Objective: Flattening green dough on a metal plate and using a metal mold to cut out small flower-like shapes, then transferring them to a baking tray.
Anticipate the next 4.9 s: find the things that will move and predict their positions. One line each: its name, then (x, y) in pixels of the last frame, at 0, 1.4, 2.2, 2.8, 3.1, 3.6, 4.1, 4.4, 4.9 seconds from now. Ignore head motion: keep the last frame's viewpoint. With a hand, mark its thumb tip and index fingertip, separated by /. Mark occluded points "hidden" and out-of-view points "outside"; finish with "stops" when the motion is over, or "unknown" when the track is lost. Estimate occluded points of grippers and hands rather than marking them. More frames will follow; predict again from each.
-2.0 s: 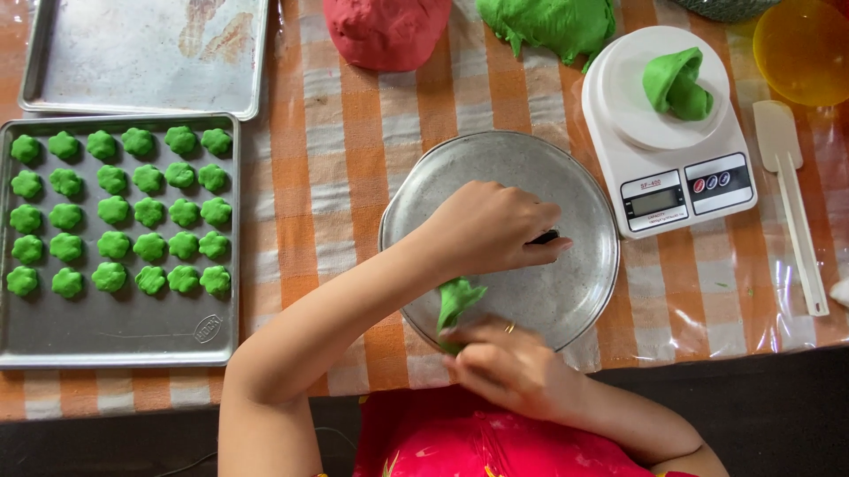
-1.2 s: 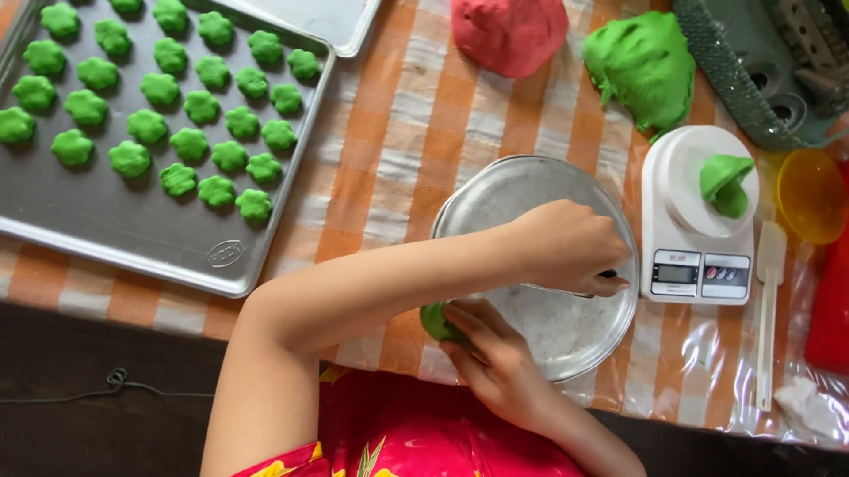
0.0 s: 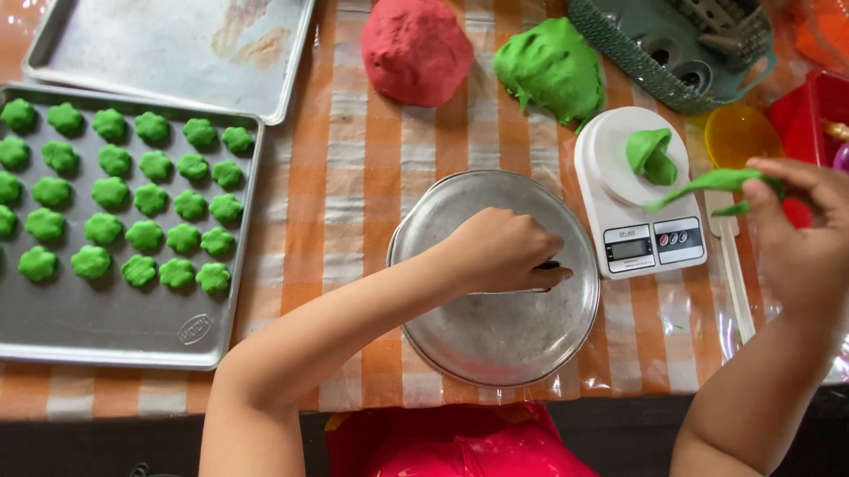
green dough scrap strip: (723, 182) (632, 152) stops
metal mold with black handle: (524, 281) (503, 271) stops
left hand: (565, 273)/(522, 260) (473, 253)/(460, 228) (456, 275)/(443, 264) (454, 279)/(447, 262) stops
right hand: (752, 180)/(762, 162) (564, 293)/(541, 244) (546, 279)/(548, 261) stops

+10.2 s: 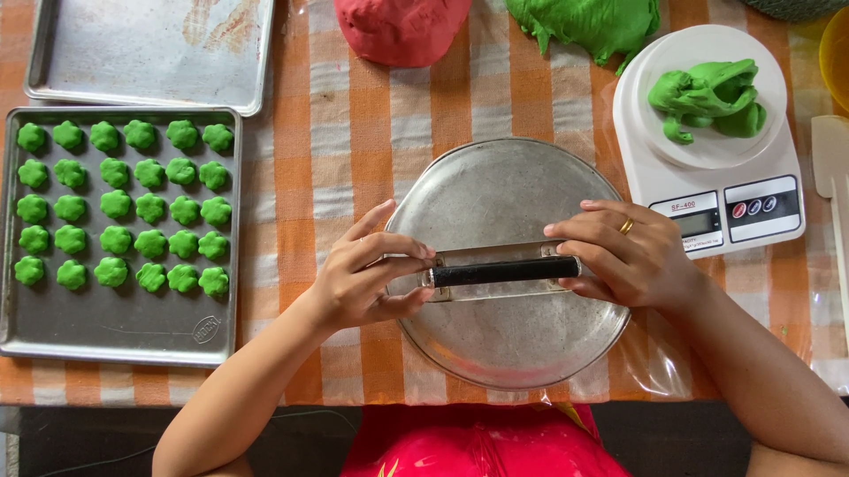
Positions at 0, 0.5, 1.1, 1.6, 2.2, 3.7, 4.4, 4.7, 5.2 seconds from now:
metal mold with black handle: (503, 272) (503, 266) (485, 273) (488, 278) (494, 285) (507, 295) stops
green dough flower: hidden hidden hidden hidden (467, 281) (474, 294) stops
left hand: (434, 287)/(428, 270) (429, 293)/(429, 263) (415, 300)/(421, 262) (433, 309)/(427, 276) (442, 318)/(438, 282) (457, 332)/(452, 298) stops
right hand: (558, 285)/(561, 250) (565, 274)/(562, 234) (554, 351)/(561, 343) (498, 337)/(550, 341) (495, 344)/(539, 341) (493, 347)/(524, 325) (490, 350)/(514, 317) (494, 350)/(512, 315) (496, 346)/(518, 315)

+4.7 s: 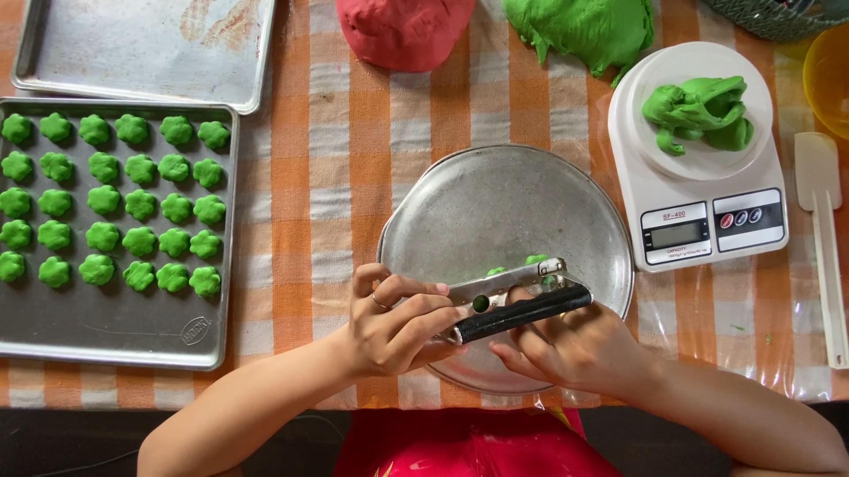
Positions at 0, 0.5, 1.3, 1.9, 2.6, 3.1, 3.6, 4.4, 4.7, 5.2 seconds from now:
metal mold with black handle: (515, 306) (516, 302) (513, 302) (481, 257) (467, 236) (474, 243) (480, 246) (475, 239) (457, 218) (473, 242)
green dough flower: (480, 303) (481, 301) (478, 300) hidden hidden hidden hidden hidden (438, 244) (438, 244)
left hand: (465, 337)/(460, 308) (464, 338)/(458, 305) (464, 334)/(454, 303) (418, 295)/(409, 263) (418, 280)/(405, 240) (430, 280)/(419, 241) (433, 284)/(424, 245) (433, 269)/(418, 235) (400, 261)/(391, 223) (419, 288)/(408, 247)
right hand: (493, 354)/(512, 319) (496, 350)/(518, 319) (509, 342)/(516, 325) (509, 355)/(544, 354) (458, 318)/(448, 276) (451, 317)/(444, 272) (444, 317)/(453, 277) (452, 293)/(457, 274) (489, 280)/(485, 276) (448, 328)/(424, 284)

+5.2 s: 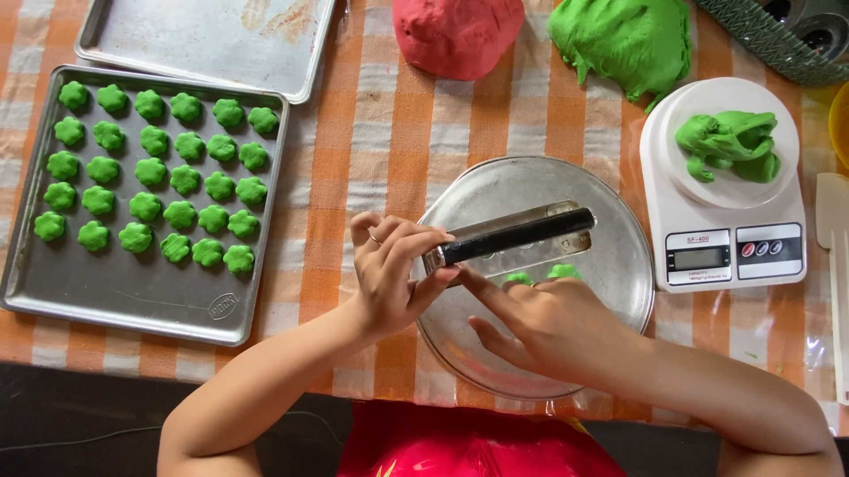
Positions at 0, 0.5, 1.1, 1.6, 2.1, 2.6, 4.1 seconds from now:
metal mold with black handle: (513, 240) (536, 295) (554, 352) (552, 339) (553, 334) (556, 334) (602, 128)
left hand: (459, 278)/(449, 240) (480, 321)/(474, 284) (504, 372)/(500, 332) (507, 360)/(501, 322) (511, 357)/(502, 320) (511, 361)/(503, 321) (432, 317)/(417, 278)
right hand: (477, 322)/(457, 277) (490, 382)/(476, 305) (496, 444)/(491, 369) (489, 432)/(503, 377) (487, 426)/(494, 371) (486, 423)/(489, 370) (623, 131)/(635, 103)

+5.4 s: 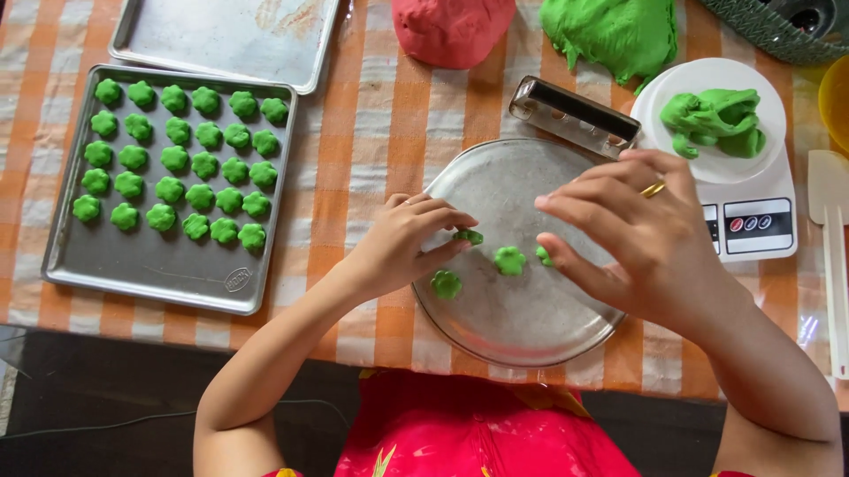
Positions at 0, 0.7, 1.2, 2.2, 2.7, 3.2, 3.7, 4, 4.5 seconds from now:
green dough flower: (467, 237) (198, 245) (62, 264) (73, 243) (75, 241) (74, 254) stops
left hand: (469, 242)/(474, 227) (204, 252)/(198, 240) (56, 261)/(50, 257) (53, 237)/(60, 240) (38, 238)/(65, 242) (325, 249)/(326, 221) (445, 288)/(451, 270) (446, 292)/(448, 279) (445, 307)/(449, 292)
right hand: (539, 235)/(543, 206) (521, 257)/(524, 230) (535, 233)/(541, 213) (543, 219)/(547, 197) (549, 219)/(554, 192) (543, 238)/(550, 210) (511, 291)/(493, 254) (503, 294)/(490, 262) (516, 286)/(508, 269)

